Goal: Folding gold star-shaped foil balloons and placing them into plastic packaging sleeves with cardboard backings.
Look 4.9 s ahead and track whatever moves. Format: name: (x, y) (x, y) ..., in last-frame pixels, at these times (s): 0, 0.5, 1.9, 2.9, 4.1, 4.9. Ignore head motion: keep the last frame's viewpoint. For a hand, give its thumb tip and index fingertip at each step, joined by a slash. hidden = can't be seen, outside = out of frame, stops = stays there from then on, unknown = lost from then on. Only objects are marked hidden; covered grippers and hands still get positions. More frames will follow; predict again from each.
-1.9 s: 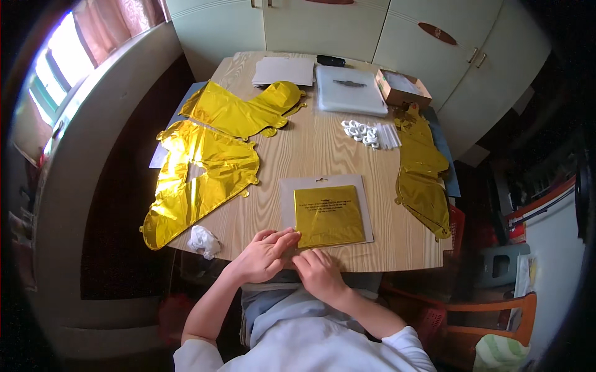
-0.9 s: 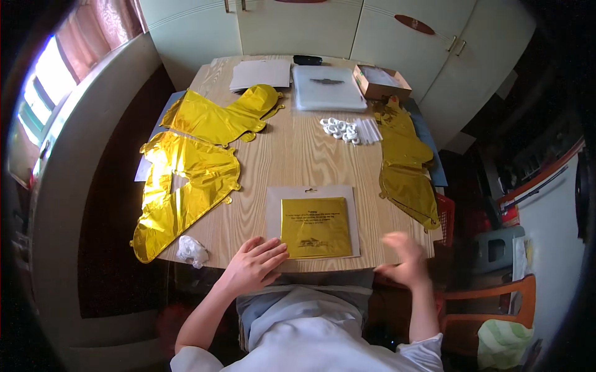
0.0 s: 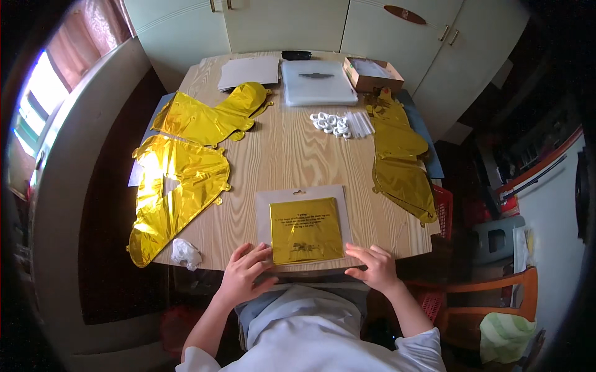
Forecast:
clear sleeve with folded gold balloon and cardboard backing: (304, 228) (301, 216) (289, 235) (289, 242) (298, 234) (297, 231)
left hand: (271, 274)/(271, 263) (288, 258)/(291, 232) (273, 275)/(282, 258) (274, 275)/(277, 260) (277, 266)/(282, 253) (276, 264)/(282, 250)
right hand: (343, 270)/(349, 252) (353, 151)/(348, 149) (319, 264)/(316, 253) (319, 266)/(315, 258) (284, 297)/(292, 261) (294, 301)/(297, 271)

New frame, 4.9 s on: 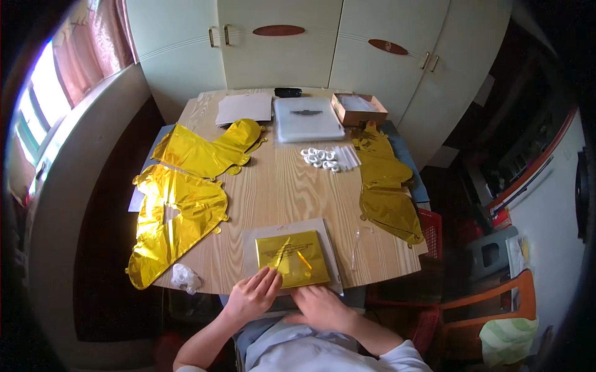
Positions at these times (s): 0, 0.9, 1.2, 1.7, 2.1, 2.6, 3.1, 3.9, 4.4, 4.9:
translucent white straw: hidden (364, 154) (357, 188) (328, 297) (333, 282) (327, 259) hidden hidden hidden hidden
left hand: (272, 288)/(278, 275) (294, 292)/(296, 275) (306, 291)/(315, 274) (305, 287)/(311, 271) (304, 286)/(311, 271) (304, 289)/(310, 273) (269, 230)/(275, 226) (266, 236)/(279, 230) (260, 237)/(269, 232) (273, 296)/(279, 275)
right hand: (290, 322)/(293, 294) (366, 168)/(371, 165) (372, 218)/(374, 217) (340, 310)/(334, 308) (335, 303)/(332, 296) (330, 283)/(329, 270) (329, 281)/(328, 270) (328, 281)/(328, 270) (328, 281)/(327, 270) (327, 287)/(325, 271)

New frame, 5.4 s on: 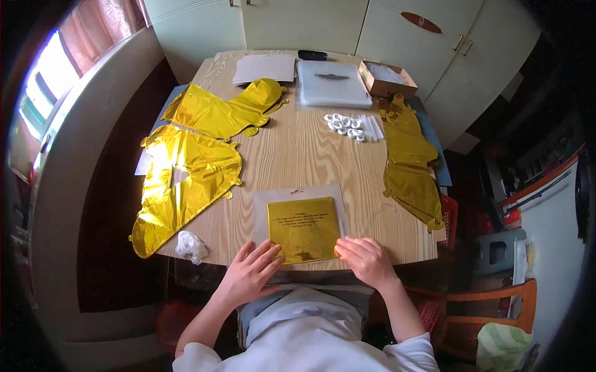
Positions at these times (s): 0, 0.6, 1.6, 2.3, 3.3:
clear sleeve with folded gold balloon and cardboard backing: (302, 228) (303, 225) (302, 224) (302, 221) (297, 258)
left hand: (279, 283)/(282, 258) (267, 277)/(271, 258) (262, 257)/(259, 259) (311, 278)/(310, 251) (262, 280)/(262, 269)
right hand: (345, 258)/(339, 249) (347, 270)/(349, 248) (344, 249)/(351, 249) (326, 264)/(322, 249) (334, 295)/(336, 278)

